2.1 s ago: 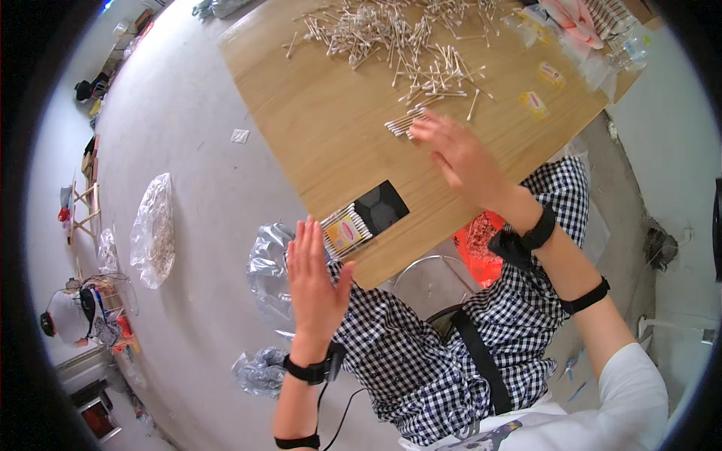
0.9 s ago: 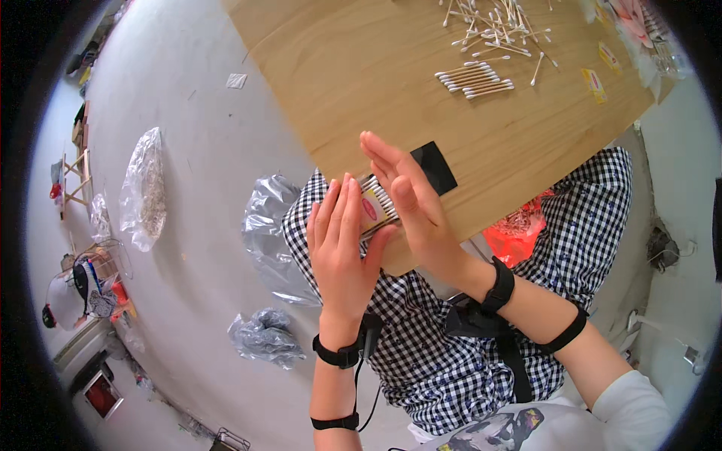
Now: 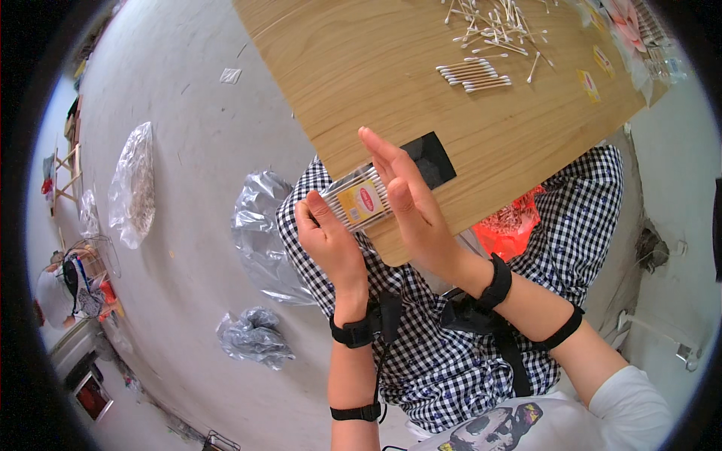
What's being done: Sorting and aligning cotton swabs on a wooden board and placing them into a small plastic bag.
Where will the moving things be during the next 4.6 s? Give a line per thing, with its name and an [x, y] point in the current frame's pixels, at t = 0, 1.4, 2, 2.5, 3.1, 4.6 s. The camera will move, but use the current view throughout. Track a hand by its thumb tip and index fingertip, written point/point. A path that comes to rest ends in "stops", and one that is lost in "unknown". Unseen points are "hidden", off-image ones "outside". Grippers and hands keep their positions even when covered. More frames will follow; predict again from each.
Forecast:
small clear plastic bag of swabs with yellow label: [358, 200] [372, 198] stops
bunch of cotton swabs: [474, 74] [485, 107] [482, 121] [479, 133] [490, 139] [503, 125]
left hand: [309, 192]/[328, 218] [482, 160]/[434, 104] unknown
right hand: [397, 187]/[373, 132] [484, 115]/[469, 91] [510, 82]/[506, 72] [485, 105]/[484, 94] [514, 88]/[509, 79] [522, 84]/[472, 73]

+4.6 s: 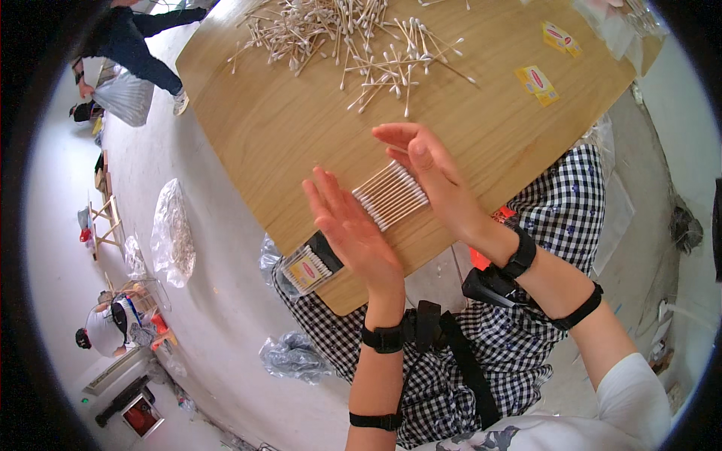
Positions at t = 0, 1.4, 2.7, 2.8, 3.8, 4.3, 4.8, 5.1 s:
bunch of cotton swabs: [390, 195] [407, 178] stops
left hand: [308, 221]/[306, 179] [432, 191]/[372, 160] [450, 206]/[381, 165] stops
right hand: [414, 137]/[379, 132] outside [456, 182]/[440, 189] [456, 182]/[439, 189] [444, 172]/[435, 177] [433, 163]/[428, 163] [433, 166]/[427, 164] [427, 166]/[423, 164]

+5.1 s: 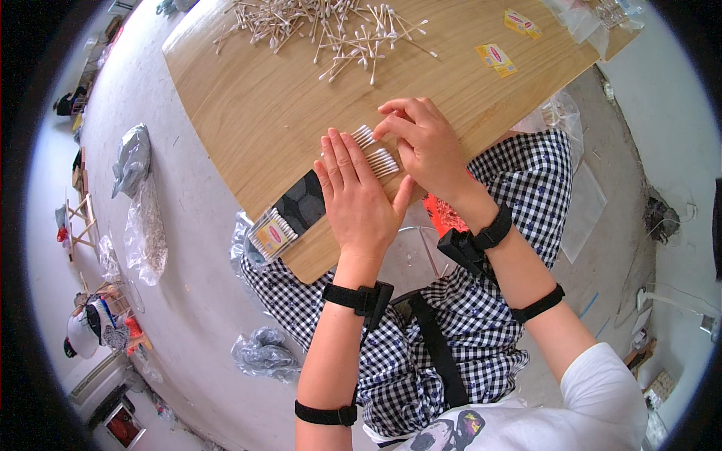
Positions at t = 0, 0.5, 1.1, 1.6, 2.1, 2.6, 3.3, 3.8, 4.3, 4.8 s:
small clear plastic bag of swabs with yellow label: [272, 235] [272, 235] [272, 235] [272, 235] [272, 235] [272, 235] [272, 235] [272, 235] [293, 227] [296, 229]
bunch of cotton swabs: [370, 153] [372, 154] [376, 158] [379, 166] [362, 178] [355, 191] [325, 202] [328, 200] [307, 211] hidden
single cotton swab: hidden hidden [364, 132] [355, 135] [350, 117] stops
left hand: [408, 174]/[345, 136] [408, 175]/[347, 135] [410, 178]/[350, 137] [408, 180]/[350, 142] [301, 195]/[300, 156] [293, 215]/[289, 172] [270, 226]/[267, 188] [246, 229]/[244, 195] [251, 213]/[271, 228] [253, 216]/[276, 214]
right hand: [388, 138]/[384, 135] [390, 135]/[383, 128] [387, 135]/[384, 130] [365, 127]/[367, 121] [395, 125]/[374, 115] [348, 150]/[341, 115] [310, 178]/[291, 146] [321, 167]/[292, 142] [292, 183]/[272, 156] [278, 198]/[259, 172]

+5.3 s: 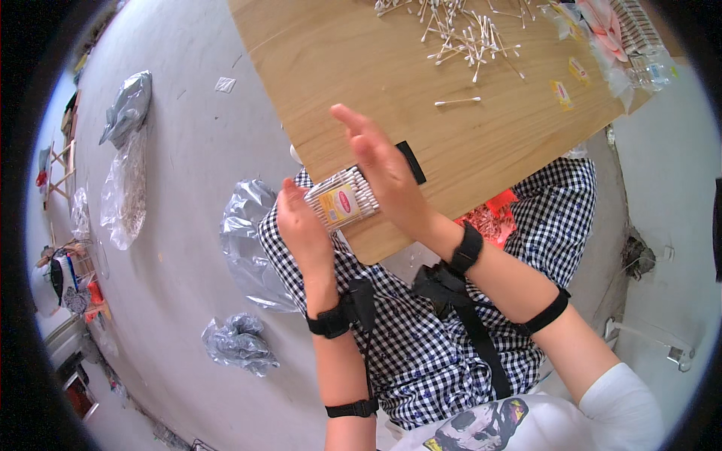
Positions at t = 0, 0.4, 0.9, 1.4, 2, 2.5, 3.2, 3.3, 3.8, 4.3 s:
left hand: [291, 177]/[311, 194] [290, 184]/[319, 199] [288, 220]/[298, 216] [291, 211]/[304, 210] [289, 192]/[313, 213] [294, 204]/[313, 213] [291, 198]/[313, 204] [294, 195]/[316, 205] [282, 197]/[315, 206] [281, 203]/[308, 204]
right hand: [353, 140]/[340, 109] [359, 170]/[344, 134] [365, 205]/[353, 174] [362, 215]/[363, 161] [365, 184]/[355, 139] [348, 198]/[344, 143] [359, 178]/[364, 132] [372, 167]/[370, 128] [380, 161]/[358, 127] [362, 171]/[355, 132]

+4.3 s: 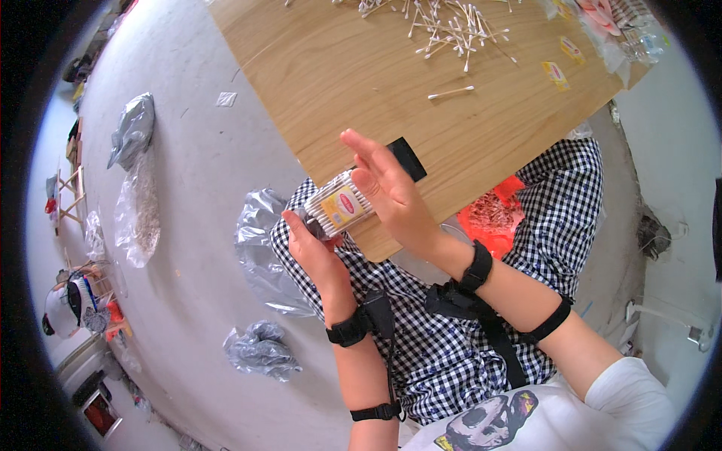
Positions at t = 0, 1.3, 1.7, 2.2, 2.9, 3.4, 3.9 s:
left hand: [287, 210]/[314, 208] [306, 214]/[313, 214] [310, 213]/[310, 218] [307, 215]/[310, 215] [305, 214]/[309, 217] [301, 206]/[308, 204] [304, 196]/[322, 210]
right hand: [359, 171]/[350, 134] [366, 192]/[345, 160] [366, 192]/[346, 161] [364, 187]/[352, 151] [384, 171]/[360, 141] [381, 160]/[355, 130] [359, 169]/[340, 140]

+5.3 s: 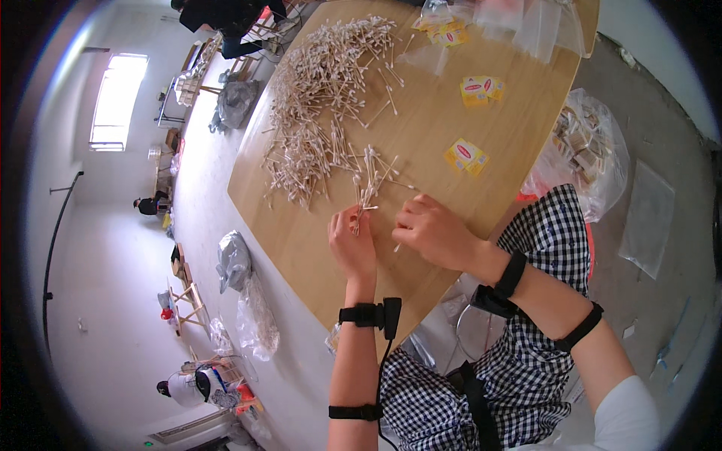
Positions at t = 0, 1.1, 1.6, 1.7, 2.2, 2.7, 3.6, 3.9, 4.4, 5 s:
bunch of cotton swabs: [364, 201] [379, 269] [381, 251] [383, 246] [375, 274] [390, 267] [388, 287] [372, 264] hidden hidden
left hand: [364, 215]/[358, 211] [381, 278]/[371, 267] [371, 279]/[366, 277] [364, 290]/[359, 289] [389, 273]/[367, 260] [434, 274]/[380, 255] [429, 284]/[372, 270] [412, 260]/[357, 245] unknown
right hand: [405, 242]/[408, 239] [403, 248]/[391, 243] [410, 231]/[405, 228] [412, 228]/[405, 224] [392, 250]/[379, 242] [421, 220]/[412, 221] [388, 237]/[385, 234] [398, 231]/[392, 226] stops

